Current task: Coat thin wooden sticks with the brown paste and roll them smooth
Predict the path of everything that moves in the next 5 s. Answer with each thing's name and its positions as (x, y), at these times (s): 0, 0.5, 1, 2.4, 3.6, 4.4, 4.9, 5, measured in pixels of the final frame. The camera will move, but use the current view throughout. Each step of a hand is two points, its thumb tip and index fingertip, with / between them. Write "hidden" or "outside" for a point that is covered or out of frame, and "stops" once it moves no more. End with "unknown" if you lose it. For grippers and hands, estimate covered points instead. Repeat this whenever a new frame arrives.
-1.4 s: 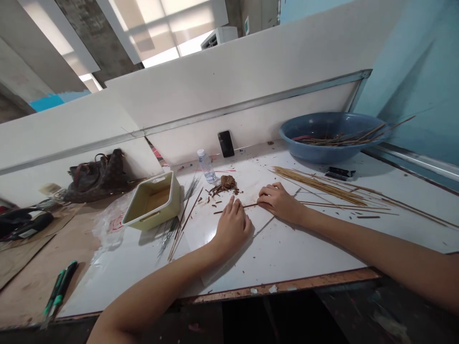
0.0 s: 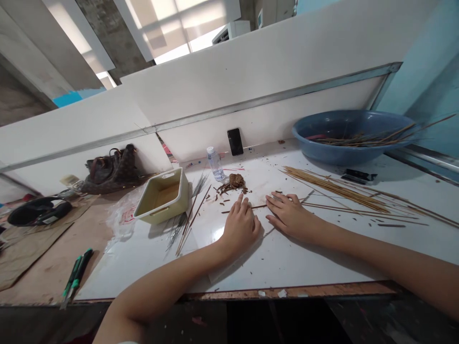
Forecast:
left hand: (256, 217)/(256, 207) (256, 217)/(256, 208) (256, 217)/(256, 207) (256, 217)/(256, 206) (261, 219)/(263, 202) (263, 221)/(271, 205) stops
right hand: (268, 215)/(262, 206) (271, 206)/(263, 201) (278, 189)/(278, 194) (269, 206)/(268, 209) (271, 204)/(269, 207) (271, 203)/(271, 206) (273, 197)/(275, 203) (273, 196)/(276, 203)

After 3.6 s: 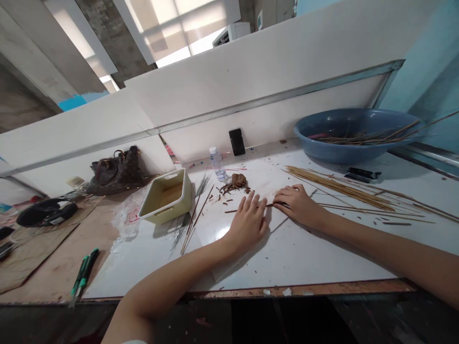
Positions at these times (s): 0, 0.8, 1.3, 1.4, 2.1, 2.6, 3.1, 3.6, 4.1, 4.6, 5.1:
left hand: (264, 218)/(267, 201) (266, 220)/(274, 204) (266, 220)/(273, 206) (266, 220)/(273, 205) (260, 216)/(266, 205) (261, 211)/(261, 210) (259, 213)/(261, 215) (259, 213)/(262, 215) (260, 212)/(262, 215) (260, 213)/(263, 216) (261, 213)/(265, 212)
right hand: (274, 203)/(272, 207) (274, 202)/(275, 205) (276, 196)/(279, 202) (276, 195)/(279, 202) (272, 203)/(271, 207) (272, 209)/(267, 209) stops

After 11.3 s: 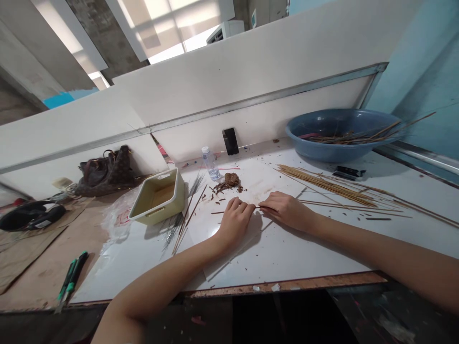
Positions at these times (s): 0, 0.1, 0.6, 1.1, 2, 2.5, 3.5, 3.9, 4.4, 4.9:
left hand: (253, 211)/(255, 212) (253, 211)/(255, 212) (252, 211)/(255, 212) (251, 210)/(254, 211) (263, 227)/(253, 207) (262, 228)/(250, 210) (256, 228)/(250, 217) (256, 233)/(248, 218) (254, 227)/(247, 212) (256, 231)/(247, 215)
right hand: (261, 211)/(257, 208) (260, 212)/(256, 205) (261, 209)/(260, 210) (263, 209)/(258, 208) (259, 224)/(254, 201) (259, 226)/(255, 201) (263, 234)/(260, 208) (265, 237)/(260, 209) (280, 220)/(279, 224) (261, 233)/(266, 208)

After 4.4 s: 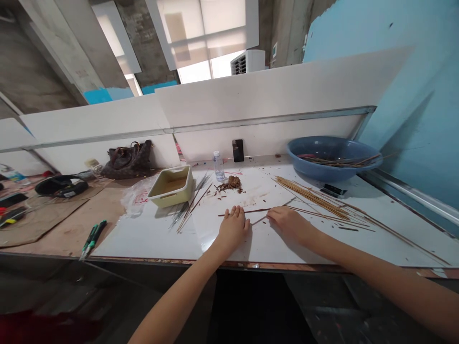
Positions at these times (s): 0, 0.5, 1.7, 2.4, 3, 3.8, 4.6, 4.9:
left hand: (246, 221)/(243, 209) (248, 224)/(243, 211) (250, 229)/(244, 216) (246, 219)/(241, 206) (251, 214)/(253, 213) (254, 211)/(255, 213) (254, 211)/(256, 213) (253, 210)/(256, 208)
right hand: (268, 217)/(268, 221) (252, 227)/(259, 208) (254, 228)/(258, 212) (258, 207)/(258, 209) (258, 211)/(254, 211) stops

